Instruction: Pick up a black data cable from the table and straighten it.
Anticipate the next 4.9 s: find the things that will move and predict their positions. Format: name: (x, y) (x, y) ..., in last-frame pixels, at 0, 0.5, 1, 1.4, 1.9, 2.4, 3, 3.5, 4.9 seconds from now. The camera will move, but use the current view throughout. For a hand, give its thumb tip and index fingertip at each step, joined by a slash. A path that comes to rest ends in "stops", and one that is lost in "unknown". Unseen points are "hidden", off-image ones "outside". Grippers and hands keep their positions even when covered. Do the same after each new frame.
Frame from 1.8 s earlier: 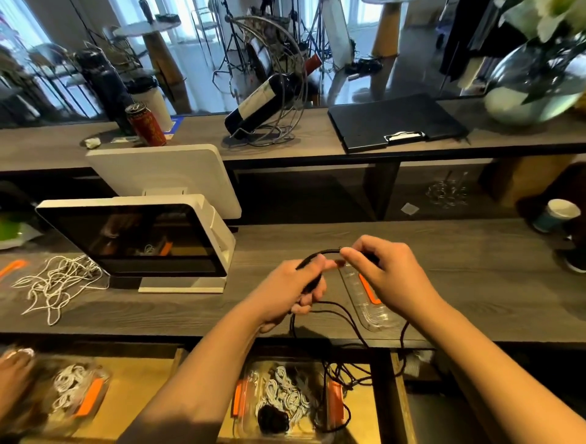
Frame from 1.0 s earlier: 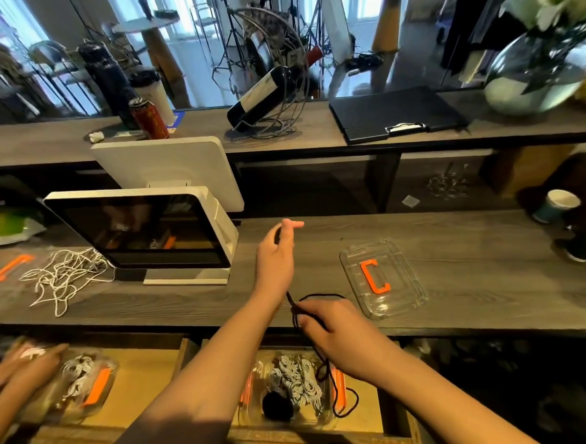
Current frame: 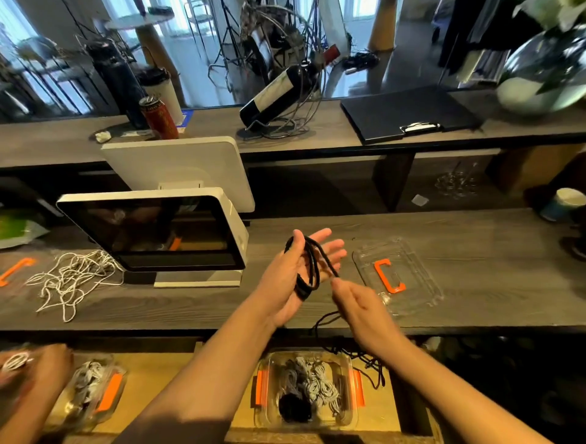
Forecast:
black data cable: (311, 270) (281, 294) (298, 290) (283, 277) (284, 261) (318, 268) (340, 283) (289, 268) (272, 267)
left hand: (298, 230)/(330, 231) (275, 223)/(292, 234) (306, 254)/(324, 301) (297, 253)/(313, 267) (270, 220)/(299, 225) (294, 201)/(308, 209) (346, 286)/(335, 292) (302, 263)/(304, 269) (270, 253)/(268, 247)
right hand: (330, 281)/(333, 309) (281, 316)/(284, 304) (296, 265)/(308, 259) (314, 256)/(315, 283) (297, 287)/(286, 307) (327, 279)/(334, 292) (346, 291)/(357, 296) (383, 302)/(387, 319) (323, 297)/(336, 329)

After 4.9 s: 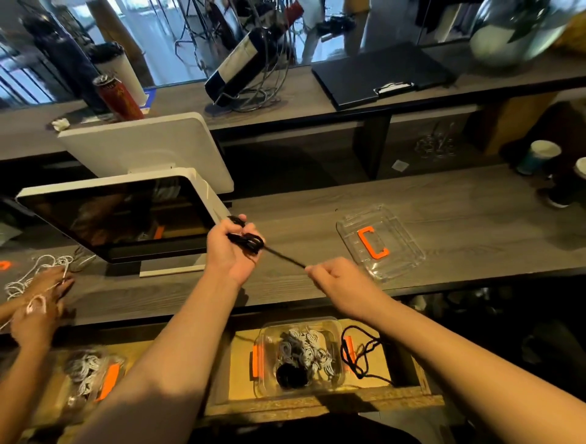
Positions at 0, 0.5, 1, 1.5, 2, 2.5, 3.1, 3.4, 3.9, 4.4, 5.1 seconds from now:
black data cable: (249, 242) (300, 266) (271, 253) (253, 230) (269, 264) (304, 272) (277, 232) (265, 224) (286, 273) (298, 287) (259, 265)
left hand: (247, 228)/(245, 223) (293, 224)/(323, 276) (280, 222)/(299, 227) (232, 200)/(256, 197) (273, 192)/(280, 215) (327, 260)/(336, 279) (259, 199)/(287, 202) (234, 202)/(261, 197) (280, 206)/(282, 221) (315, 256)/(308, 290) (260, 237)/(281, 244)
right hand: (302, 266)/(316, 294) (284, 211)/(286, 224) (312, 212)/(318, 233) (293, 265)/(288, 287) (276, 275)/(277, 290) (305, 233)/(320, 238) (323, 250)/(327, 275) (324, 267)/(329, 289) (300, 286)/(308, 299) (308, 269)/(315, 269) (316, 279)/(327, 287)

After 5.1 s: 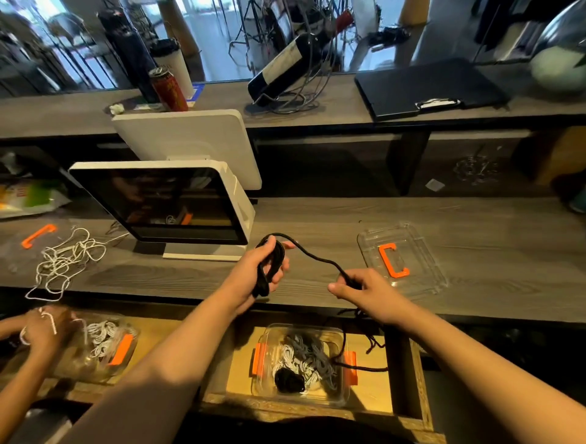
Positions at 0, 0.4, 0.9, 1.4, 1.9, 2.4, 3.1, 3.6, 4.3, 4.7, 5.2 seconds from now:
black data cable: (272, 264) (268, 246) (304, 270) (276, 249) (293, 254) (290, 251) (244, 259) (272, 260) (290, 285) (294, 285) (278, 252)
left hand: (276, 237)/(297, 247) (254, 219)/(281, 220) (307, 273)/(312, 275) (301, 236)/(297, 243) (302, 262)/(301, 267) (295, 255)/(297, 262) (255, 253)/(255, 261) (290, 239)/(305, 241) (310, 242)/(314, 272) (316, 259)/(332, 273) (265, 224)/(292, 220)
right hand: (326, 287)/(336, 298) (327, 264)/(316, 288) (330, 266)/(333, 280) (368, 259)/(365, 270) (331, 259)/(318, 253) (323, 266)/(319, 260) (384, 283)/(378, 285) (300, 250)/(293, 267) (294, 266)/(289, 273) (318, 247)/(332, 261) (307, 263)/(307, 293)

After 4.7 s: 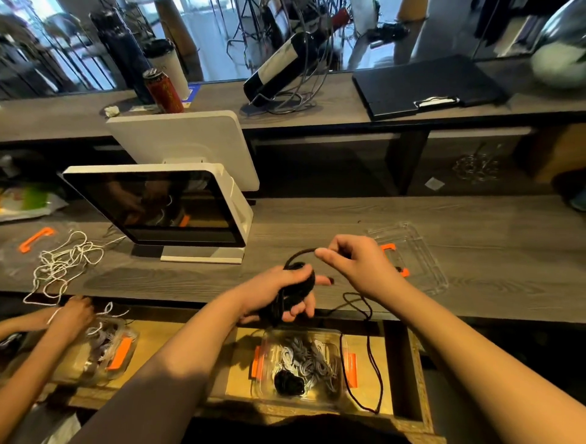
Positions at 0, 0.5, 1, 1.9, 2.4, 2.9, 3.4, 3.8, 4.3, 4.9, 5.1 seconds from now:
black data cable: (291, 291) (275, 257) (272, 258) (292, 282) (279, 257) (308, 290) (306, 301) (302, 256) (296, 239) (300, 297) (296, 280)
left hand: (313, 264)/(329, 277) (262, 229)/(289, 224) (286, 258)/(290, 252) (306, 257)/(323, 259) (266, 228)/(283, 227) (327, 253)/(334, 276) (335, 278)/(350, 292) (287, 219)/(318, 219) (310, 226)/(310, 243) (333, 280)/(341, 294) (305, 245)/(327, 263)
right hand: (315, 252)/(330, 265) (304, 268)/(305, 298) (285, 290)/(285, 305) (326, 251)/(331, 272) (302, 296)/(308, 317) (310, 279)/(306, 280) (327, 260)/(345, 271) (324, 255)/(325, 284) (299, 305)/(305, 324) (321, 266)/(321, 272) (324, 265)/(317, 281)

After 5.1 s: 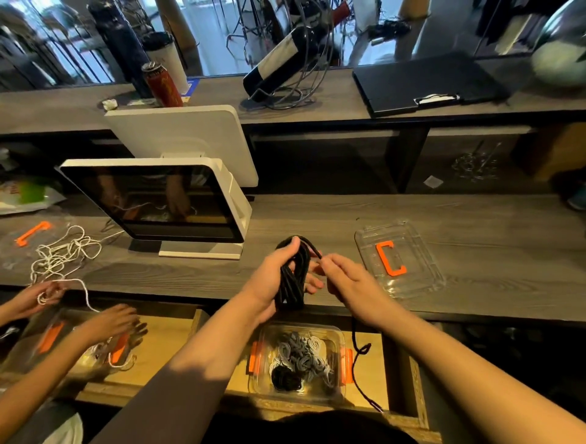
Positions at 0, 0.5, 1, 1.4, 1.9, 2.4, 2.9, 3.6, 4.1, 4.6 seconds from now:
black data cable: (293, 275) (315, 263) (338, 267) (345, 275) (345, 275) (291, 239) (289, 266) (283, 319) (285, 262) (299, 279)
left hand: (303, 240)/(324, 258) (307, 225)/(334, 237) (339, 264)/(342, 242) (344, 246)/(351, 254) (358, 249)/(346, 270) (286, 210)/(306, 234) (293, 235)/(279, 268) (304, 279)/(320, 308) (285, 231)/(296, 265) (295, 235)/(282, 277)
right hand: (321, 261)/(314, 276) (322, 253)/(300, 282) (331, 278)/(331, 273) (340, 285)/(340, 275) (335, 283)/(338, 280) (324, 272)/(316, 287) (280, 303)/(285, 322) (294, 292)/(290, 303) (288, 304)/(285, 328) (272, 316)/(279, 330)

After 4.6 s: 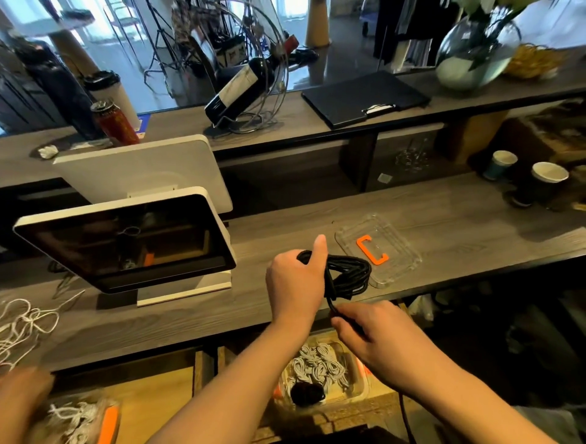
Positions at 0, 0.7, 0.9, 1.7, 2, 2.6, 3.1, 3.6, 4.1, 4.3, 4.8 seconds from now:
black data cable: (339, 275) (361, 335) (352, 307) (342, 265) (357, 284) (377, 333) (382, 335) (370, 307) (381, 330) (386, 326) (391, 321)
left hand: (322, 236)/(321, 278) (378, 267)/(350, 312) (369, 270)/(369, 298) (324, 236)/(321, 278) (352, 254)/(334, 292) (376, 291)/(356, 308) (379, 332)/(384, 309) (349, 306)/(363, 285) (355, 316)/(370, 297) (358, 315)/(373, 295) (369, 320)/(377, 298)
right hand: (326, 314)/(333, 326) (368, 279)/(367, 289) (370, 275)/(363, 292) (346, 315)/(339, 312) (345, 327)/(340, 329) (370, 271)/(366, 297) (380, 278)/(372, 288) (385, 298)/(359, 276) (385, 304)/(364, 304) (393, 303)/(377, 303) (381, 288)/(378, 287)

